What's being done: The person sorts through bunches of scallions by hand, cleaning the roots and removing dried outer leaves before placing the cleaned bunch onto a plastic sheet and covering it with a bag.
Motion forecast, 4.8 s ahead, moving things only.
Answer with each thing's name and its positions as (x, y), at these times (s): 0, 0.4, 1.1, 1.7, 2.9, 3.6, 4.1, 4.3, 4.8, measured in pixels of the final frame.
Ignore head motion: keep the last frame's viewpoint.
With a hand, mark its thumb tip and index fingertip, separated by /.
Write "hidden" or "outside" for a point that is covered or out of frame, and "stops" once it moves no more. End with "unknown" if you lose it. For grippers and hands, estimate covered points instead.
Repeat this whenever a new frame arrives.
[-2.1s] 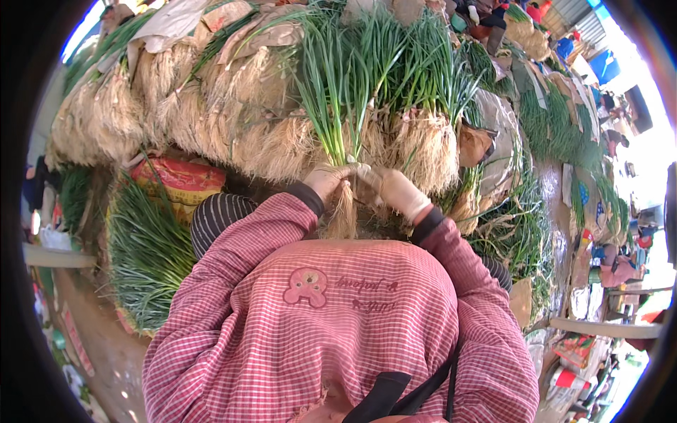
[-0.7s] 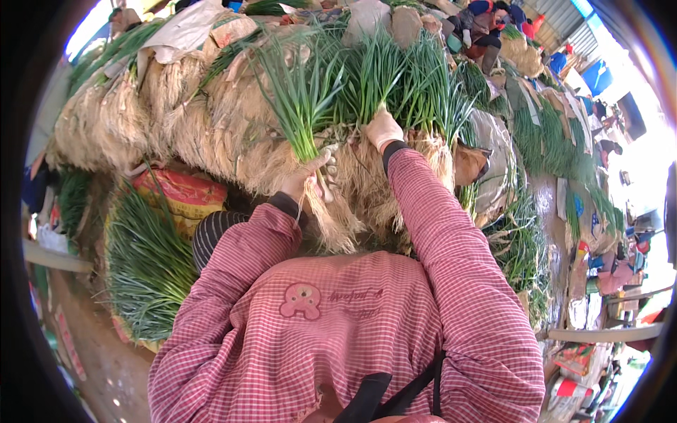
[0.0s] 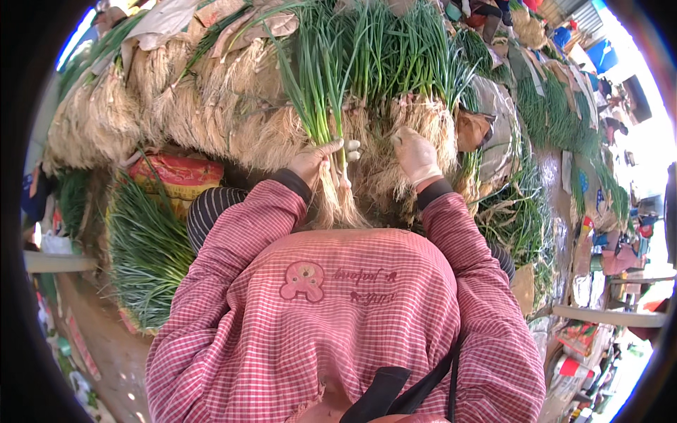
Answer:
bunch of green scallions: (323, 125) (320, 133) (335, 127) (325, 111) (300, 121) (322, 135) (334, 134) (327, 135) (333, 129)
large bundle of uncleaned scallions: (425, 93) (425, 93) (425, 93) (430, 92) (414, 84) (420, 88) stops
left hand: (338, 137)/(352, 140) (333, 145)/(351, 133) (341, 152)/(352, 161) (344, 144)/(351, 148) (319, 130)/(328, 129) (347, 150)/(356, 150) (353, 160)/(356, 170) (346, 151)/(356, 159) (355, 155)/(358, 164)
right hand: (400, 146)/(397, 133) (362, 175)/(352, 168) (362, 175)/(356, 150) (463, 114)/(461, 114) (440, 88)/(442, 73) (351, 182)/(365, 176) (355, 133)/(349, 137) (372, 131)/(360, 136) (361, 213)/(363, 211)

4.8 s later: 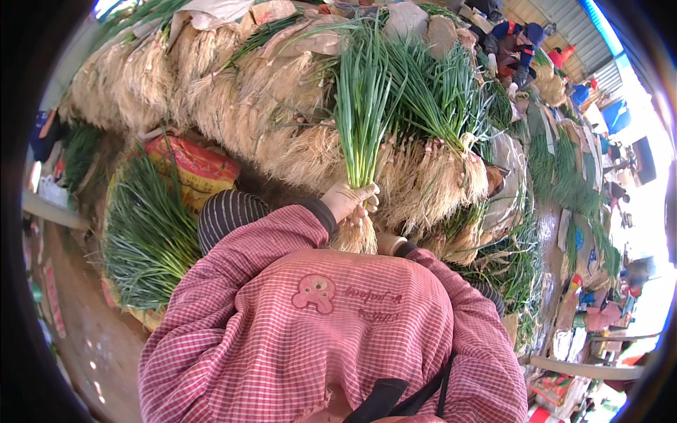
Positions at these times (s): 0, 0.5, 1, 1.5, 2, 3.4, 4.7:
bunch of green scallions: (361, 157) (370, 161) (342, 155) (351, 136) (360, 161) (345, 149) (358, 165)
large bundle of uncleaned scallions: (446, 132) (459, 115) (446, 133) (450, 128) (451, 136) (447, 135) (454, 143)
left hand: (376, 186)/(376, 194) (379, 196)/(377, 202) (355, 167)/(359, 176) (361, 161)/(376, 154) (371, 191)/(375, 197) (358, 159)/(371, 158) (371, 180)/(379, 172)
right hand: (366, 241)/(367, 240) (417, 88)/(413, 91) (478, 132)/(469, 135) (471, 136)/(472, 137) (376, 222)/(368, 213) (475, 142)/(473, 142) (395, 223)/(398, 216)

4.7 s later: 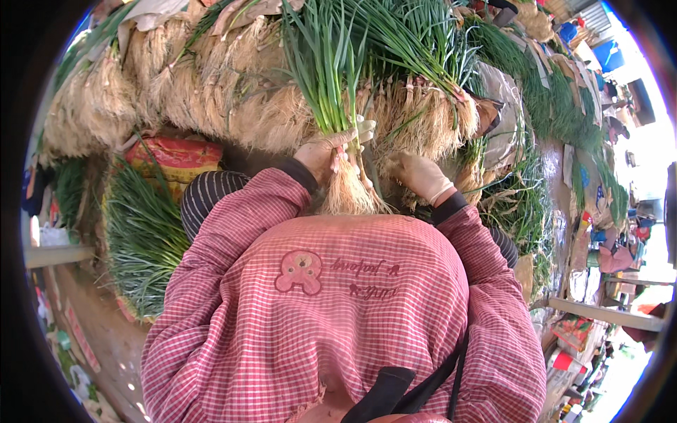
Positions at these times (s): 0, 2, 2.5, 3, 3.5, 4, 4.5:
bunch of green scallions: (336, 116) (323, 114) (320, 109) (341, 116) (338, 114) (313, 102) (310, 97)
left hand: (353, 129)/(362, 119) (342, 127)/(349, 114) (342, 123)/(350, 111) (368, 150)/(368, 153) (362, 149)/(364, 152) (332, 117)/(340, 114) (316, 116)/(338, 83)
right hand: (389, 172)/(392, 164) (391, 196)/(391, 196) (407, 130)/(413, 125) (375, 119)/(363, 129) (414, 122)/(406, 128) (391, 171)/(397, 173) (440, 100)/(448, 99)

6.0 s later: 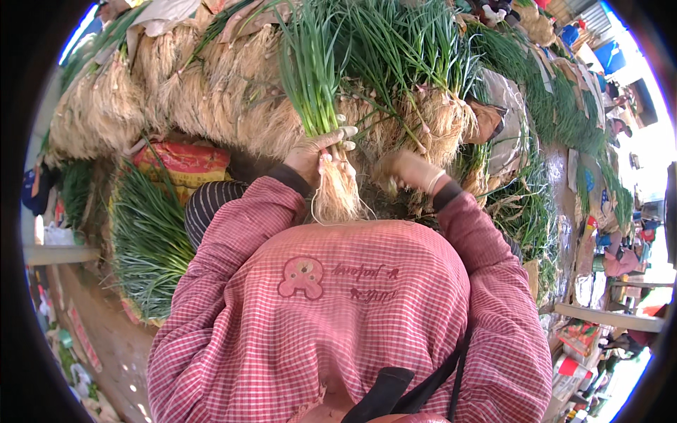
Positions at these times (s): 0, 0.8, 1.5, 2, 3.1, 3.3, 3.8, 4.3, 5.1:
bunch of green scallions: (320, 118) (319, 122) (303, 106) (325, 120) (312, 117) (322, 117) (334, 124) (326, 120) (325, 121)
left hand: (340, 131)/(346, 122) (344, 145)/(343, 148) (317, 116)/(330, 105) (344, 138)/(352, 136) (319, 119)/(342, 101) (335, 136)/(347, 130) (356, 152)/(358, 158) (332, 123)/(345, 127) (345, 144)/(350, 131)
right hand: (379, 167)/(379, 174) (344, 137)/(351, 132) (413, 185)/(408, 182) (379, 96)/(370, 104) (421, 156)/(425, 152) (416, 130)/(425, 132) (354, 141)/(362, 133) (404, 169)/(409, 159) (371, 131)/(370, 132)

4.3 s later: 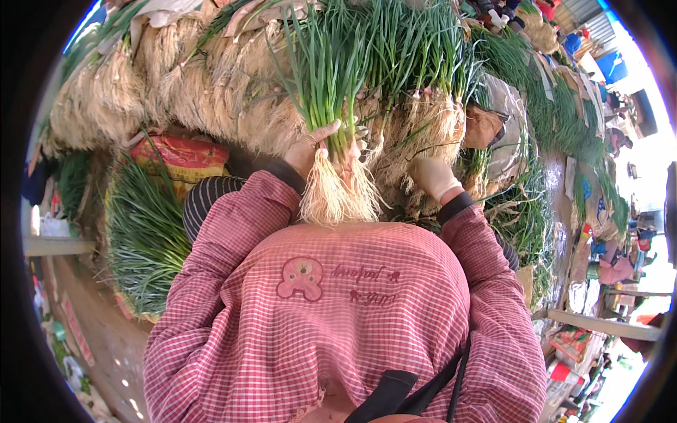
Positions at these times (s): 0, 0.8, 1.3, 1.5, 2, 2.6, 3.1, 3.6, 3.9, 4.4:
left hand: (336, 122)/(348, 126) (348, 143)/(353, 131) (345, 151)/(349, 153) (343, 149)/(349, 154) (326, 143)/(339, 134) (340, 150)/(345, 155) (353, 151)/(355, 163) (338, 132)/(344, 132) (348, 140)/(354, 145) (347, 146)/(352, 150)
right hand: (404, 171)/(409, 161) (374, 132)/(372, 133) (370, 126)/(374, 128) (382, 142)/(391, 135) (387, 112)/(376, 111) (355, 129)/(359, 136) (362, 107)/(364, 110) (395, 176)/(396, 174) (358, 127)/(357, 124) (382, 163)/(382, 164)

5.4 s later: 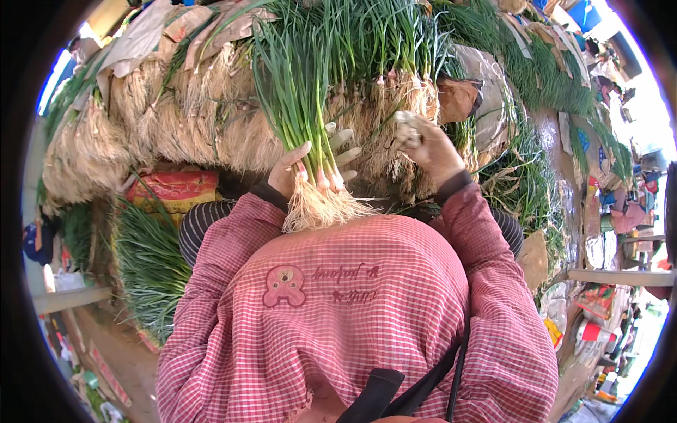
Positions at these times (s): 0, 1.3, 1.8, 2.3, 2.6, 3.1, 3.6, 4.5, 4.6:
bunch of green scallions: (307, 135) (324, 126) (320, 127) (311, 124) (318, 125) (284, 122) (291, 123) (312, 122) (313, 122)
left hand: (308, 142)/(334, 126) (344, 160)/(350, 157) (341, 157)/(351, 152) (331, 149)/(339, 145) (342, 159)/(343, 167) (302, 134)/(313, 116) (293, 121)/(322, 112) (332, 149)/(343, 153) (332, 147)/(344, 151)
right hand: (404, 119)/(394, 120) (359, 132)/(369, 133) (418, 135)/(415, 125) (369, 117)/(356, 120) (344, 132)/(353, 137) (385, 154)/(388, 153) (383, 97)/(377, 100) (347, 130)/(338, 129) (346, 130)/(337, 128)

